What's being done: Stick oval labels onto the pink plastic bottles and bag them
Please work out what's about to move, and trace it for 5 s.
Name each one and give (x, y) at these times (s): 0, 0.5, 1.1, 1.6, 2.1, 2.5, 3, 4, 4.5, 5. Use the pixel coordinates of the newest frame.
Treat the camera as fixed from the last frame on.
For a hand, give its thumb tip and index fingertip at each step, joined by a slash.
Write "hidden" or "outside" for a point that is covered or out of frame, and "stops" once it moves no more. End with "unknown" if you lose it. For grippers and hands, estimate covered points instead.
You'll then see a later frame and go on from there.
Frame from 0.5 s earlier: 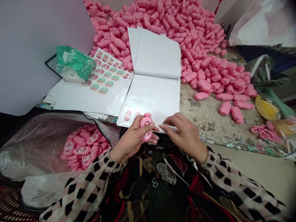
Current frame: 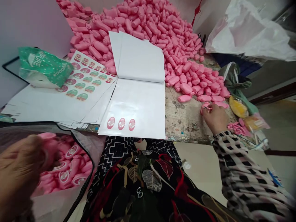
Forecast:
pink plastic bottle: (206, 109) (192, 108) (96, 141) (121, 145) (122, 145) (122, 145) (120, 148) (110, 144) (110, 145) (111, 147)
pink oval label: (132, 125) (132, 125) (132, 125) (132, 125) (132, 125) (131, 125) (129, 125) (126, 135) (125, 138) (126, 140)
right hand: (203, 108)/(207, 107) (186, 109)/(189, 104) (142, 124)/(140, 122) (139, 124)/(140, 125) (136, 125)/(138, 128) (133, 123)/(138, 126) (133, 124)/(137, 128) (131, 136)/(137, 137) (129, 138)/(135, 140) (131, 139)/(135, 140)

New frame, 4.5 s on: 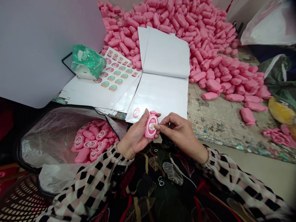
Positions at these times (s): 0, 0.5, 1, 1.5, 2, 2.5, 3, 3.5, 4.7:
pink plastic bottle: (151, 125) (152, 127) (158, 132) hidden hidden hidden hidden hidden hidden
pink plastic bottle: (248, 117) (248, 117) (248, 117) (247, 112) (204, 119) (131, 132) (144, 134) stops
pink oval label: (152, 126) (152, 128) (158, 134) hidden hidden hidden hidden hidden hidden
left hand: (148, 110)/(160, 115) (150, 112)/(161, 118) (160, 119)/(166, 126) unknown
right hand: (157, 126)/(161, 128) (158, 127)/(160, 129) (161, 124)/(164, 124) (242, 111)/(245, 111) unknown

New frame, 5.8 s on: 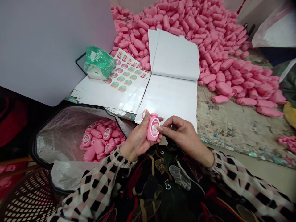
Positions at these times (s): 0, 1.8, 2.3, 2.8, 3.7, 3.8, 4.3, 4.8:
pink plastic bottle: (220, 99) (217, 96) (144, 136) (147, 130) stops
left hand: (147, 111)/(162, 119) (143, 127)/(144, 123) (149, 124)/(150, 123) (148, 133)/(152, 122) (146, 134)/(151, 121) stops
right hand: (159, 128)/(163, 130) (215, 102)/(212, 95) (156, 143)/(148, 127) (153, 113)/(153, 114) (152, 114)/(153, 116) (152, 114)/(153, 116) (151, 116)/(151, 119) (147, 113)/(150, 116)

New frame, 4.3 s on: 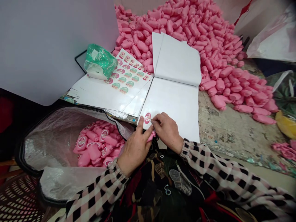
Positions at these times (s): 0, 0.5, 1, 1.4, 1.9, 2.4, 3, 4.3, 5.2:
pink plastic bottle: (150, 136) (151, 136) (146, 138) (153, 132) (157, 133) (159, 139) (103, 139) hidden hidden
pink oval label: (148, 118) (148, 118) (159, 116) (157, 131) (156, 134) (159, 141) hidden hidden hidden
white label backing sheet: (173, 106) (173, 106) (173, 106) (173, 106) (173, 106) (173, 106) (173, 106) (173, 106) (179, 54)
left hand: (149, 139)/(154, 125) (147, 139)/(154, 124) (151, 140)/(151, 125) (148, 116)/(160, 120) (152, 118)/(165, 121) (172, 143)/(167, 135) (115, 136)/(114, 134) (161, 127)/(165, 121) (174, 77)/(194, 73)
right hand: (155, 120)/(154, 123) (151, 117)/(153, 120) (162, 117)/(166, 119) (163, 133)/(166, 135) (163, 135)/(165, 137) (168, 136)/(170, 130) (179, 126)/(175, 127) (167, 120)/(167, 121) (219, 39)/(221, 39)

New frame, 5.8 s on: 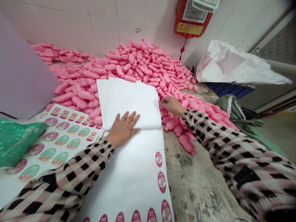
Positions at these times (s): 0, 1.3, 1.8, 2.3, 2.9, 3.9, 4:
right hand: (160, 103)/(160, 104) (159, 87)/(157, 85) (156, 99)/(156, 96) (170, 123)/(161, 124) (201, 128)/(191, 123) (223, 125)/(220, 122) (222, 126)/(215, 121)

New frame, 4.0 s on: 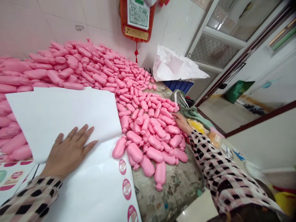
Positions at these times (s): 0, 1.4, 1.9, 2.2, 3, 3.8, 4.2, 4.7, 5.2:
pink plastic bottle: (160, 175) (160, 175) (160, 175) (160, 175) (160, 175) (160, 206) outside outside (110, 221)
right hand: (175, 117)/(171, 114) (169, 117)/(164, 111) unknown

